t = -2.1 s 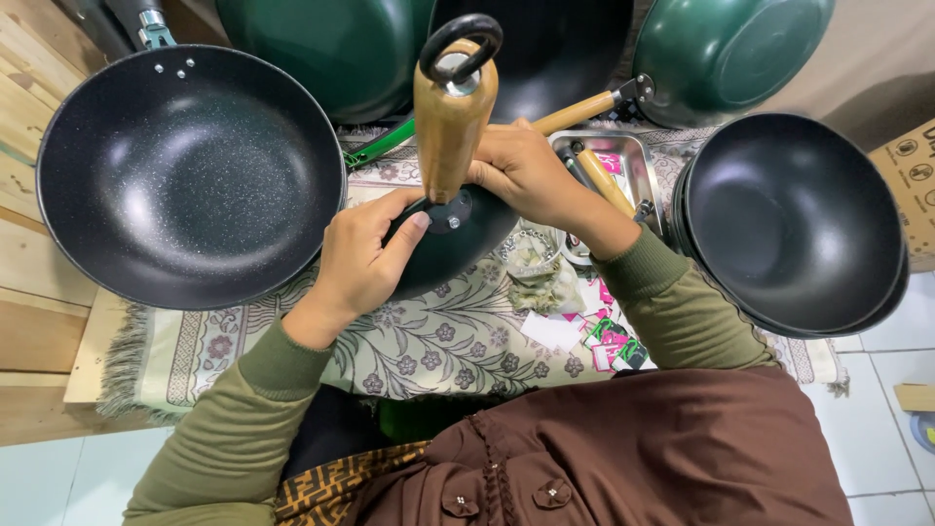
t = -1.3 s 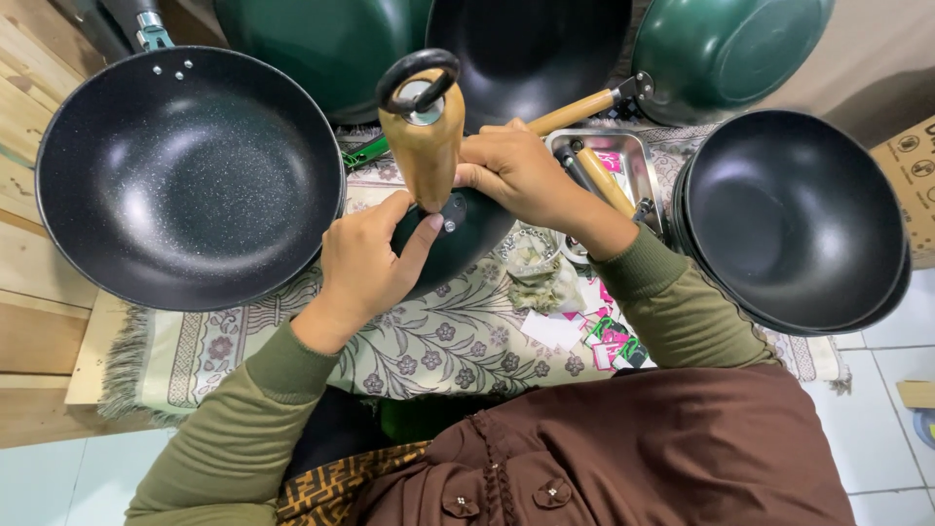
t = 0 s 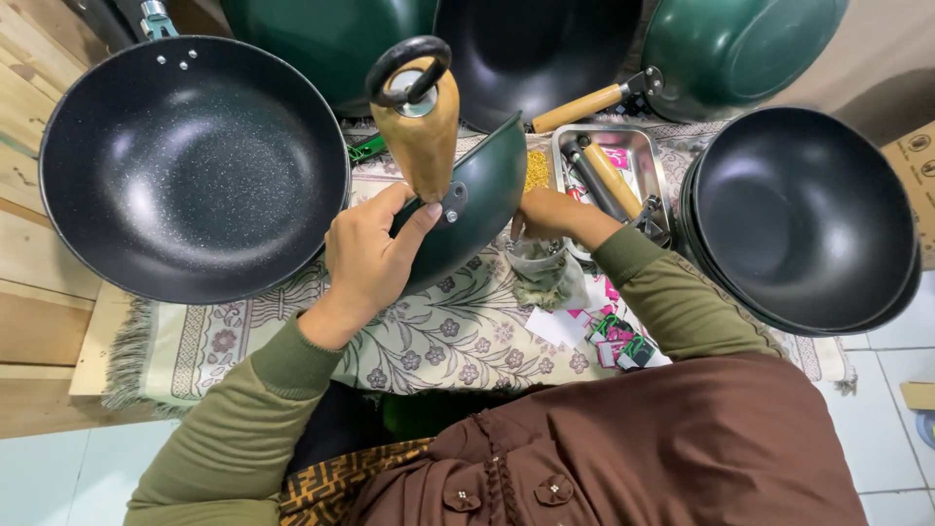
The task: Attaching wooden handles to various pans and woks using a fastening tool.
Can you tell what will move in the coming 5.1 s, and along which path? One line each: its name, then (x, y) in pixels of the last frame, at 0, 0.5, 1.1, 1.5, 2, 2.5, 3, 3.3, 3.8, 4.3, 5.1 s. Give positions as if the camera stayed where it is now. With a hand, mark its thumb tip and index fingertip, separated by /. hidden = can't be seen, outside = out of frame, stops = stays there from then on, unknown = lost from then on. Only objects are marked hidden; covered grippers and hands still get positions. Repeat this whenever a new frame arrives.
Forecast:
small green wok with wooden handle: (459, 213) (460, 213) (464, 214) (465, 214) (473, 221) (473, 230) (470, 229) (465, 227) (453, 239) (463, 230) (469, 233)
left hand: (434, 189)/(425, 223) (437, 192)/(425, 226) (440, 196)/(428, 228) (440, 193)/(430, 226) (449, 216)/(442, 206) (457, 223)/(445, 217) (451, 220)/(441, 216) (445, 217)/(431, 212) (443, 217)/(426, 198) (443, 213)/(431, 206) (454, 221)/(440, 225)
right hand: (528, 236)/(513, 238) (527, 242)/(523, 235) (530, 232)/(527, 223) (558, 178)/(555, 165) (488, 134)/(488, 123) (476, 188)/(456, 187) (466, 183)/(458, 181) (435, 74)/(442, 71) (429, 104)/(443, 109) (427, 108)/(432, 96) (480, 183)/(480, 188)

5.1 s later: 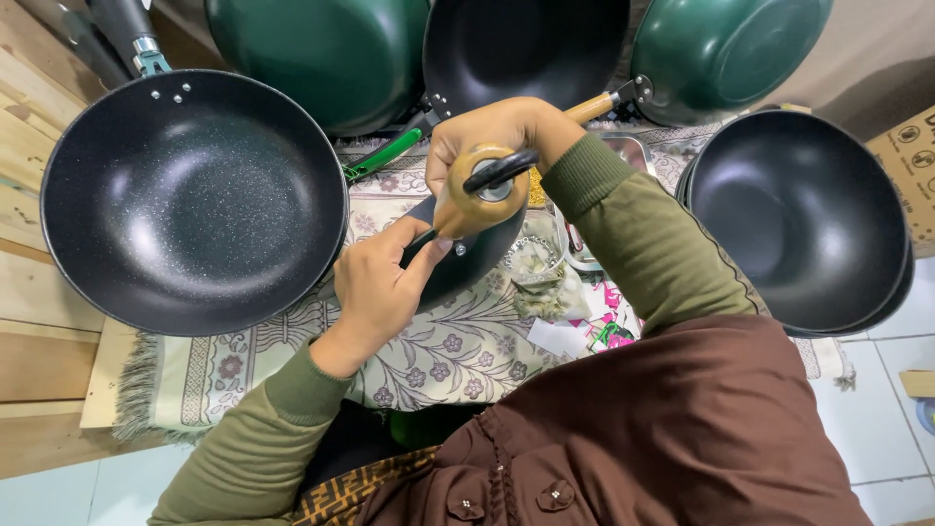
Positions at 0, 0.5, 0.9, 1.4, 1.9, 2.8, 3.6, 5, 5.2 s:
small green wok with wooden handle: (460, 251) (460, 250) (455, 244) (429, 225) (448, 215) (443, 208) (439, 211) (428, 226) (427, 227)
left hand: (444, 241)/(431, 244) (445, 240)/(433, 243) (435, 223)/(427, 248) (439, 244)/(451, 237) (428, 219)/(444, 225) (419, 208)/(436, 215) (419, 206)/(430, 227) (427, 221)/(446, 223) (427, 221)/(444, 222)
right hand: (469, 200)/(469, 205) (464, 193)/(467, 197) (473, 218)/(466, 210) (470, 216)/(459, 217) (524, 198)/(523, 195) (516, 237)/(520, 240) (528, 234)/(530, 236) (451, 204)/(454, 199) (450, 204)/(450, 208)

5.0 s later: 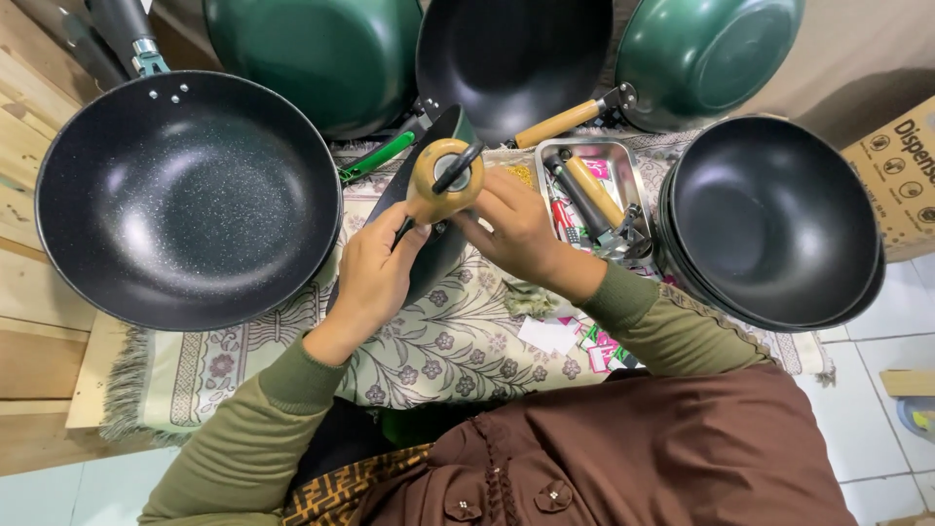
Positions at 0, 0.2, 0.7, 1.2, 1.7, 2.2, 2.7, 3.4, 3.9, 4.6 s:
left hand: (423, 216)/(441, 219) (423, 216)/(440, 218) (428, 218)/(441, 224) (427, 221)/(442, 220) (420, 213)/(435, 227) (422, 214)/(437, 227) (426, 219)/(441, 221) (428, 221)/(440, 223) (426, 221)/(424, 185) (425, 222)/(422, 188)
right hand: (447, 200)/(449, 195) (445, 199)/(445, 203) (454, 200)/(455, 203) (456, 199)/(461, 196) (474, 208)/(458, 205) (479, 205)/(461, 205) (452, 201)/(451, 201) (453, 204)/(452, 198) (459, 201)/(449, 205) (446, 208)/(471, 222)

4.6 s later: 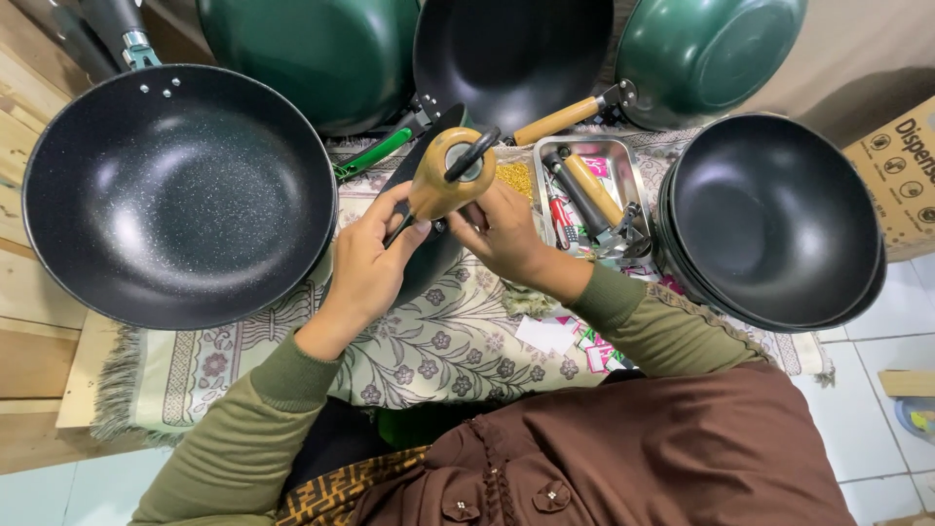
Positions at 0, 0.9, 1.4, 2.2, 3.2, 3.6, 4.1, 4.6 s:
small green wok with wooden handle: (422, 224) (423, 227) (423, 227) (424, 216) (424, 202) (422, 203) (420, 213) (424, 216)
left hand: (421, 219)/(419, 184) (422, 219)/(414, 184) (421, 217)/(429, 203) (391, 219)/(389, 232) (373, 191)/(388, 227) (377, 196)/(386, 238) (393, 215)/(395, 231) (406, 221)/(406, 236)
right hand: (442, 204)/(467, 219) (432, 208)/(436, 180) (445, 184)/(441, 173) (472, 167)/(476, 117) (501, 253)/(508, 244) (508, 249)/(508, 239) (516, 111)/(523, 92) (478, 95)/(470, 82)

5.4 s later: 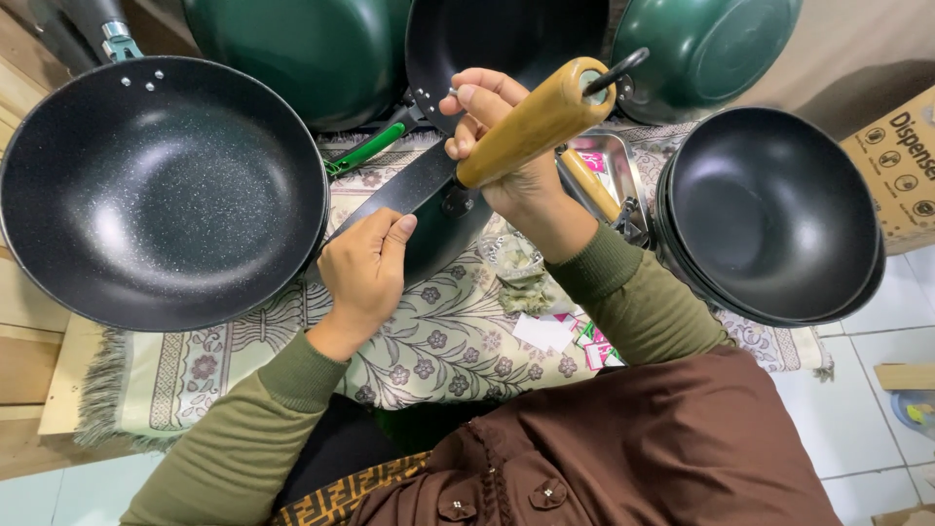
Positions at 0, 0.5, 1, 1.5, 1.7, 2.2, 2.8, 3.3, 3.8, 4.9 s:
small silver screw: (453, 91) (457, 88) (466, 80) (466, 78) (467, 78) hidden hidden hidden hidden hidden
left hand: (404, 217)/(403, 236) (404, 219)/(403, 234) (403, 216)/(403, 234) (403, 216)/(403, 235) (403, 216)/(403, 234) (400, 218)/(401, 234) (403, 225)/(401, 240) (402, 225)/(400, 240) (402, 225)/(401, 240) (418, 231)/(418, 256)
right hand: (469, 95)/(464, 80) (472, 92)/(467, 75) (482, 85)/(478, 69) (483, 82)/(477, 67) (484, 82)/(480, 67) (443, 113)/(434, 109) (436, 197)/(426, 202) (440, 198)/(428, 209) (438, 200)/(413, 209) (471, 219)/(435, 199)

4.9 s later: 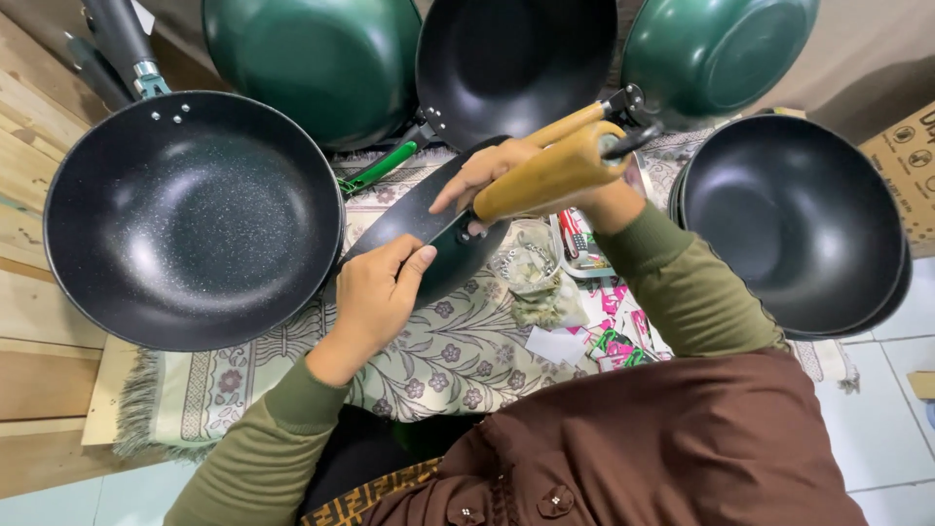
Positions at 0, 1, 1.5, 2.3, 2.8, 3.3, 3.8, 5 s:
small green wok with wooden handle: (431, 231) (430, 221) (429, 214) (425, 215) (422, 216) stops
left hand: (428, 243)/(428, 267) (426, 238)/(442, 232) (416, 232)/(435, 229) stops
right hand: (478, 231)/(443, 213) (499, 182)/(492, 140) (520, 248)/(514, 249) (516, 242)/(522, 245) (519, 242)/(525, 246) (518, 246)/(522, 243) (483, 217)/(486, 214) (453, 230)/(445, 229)

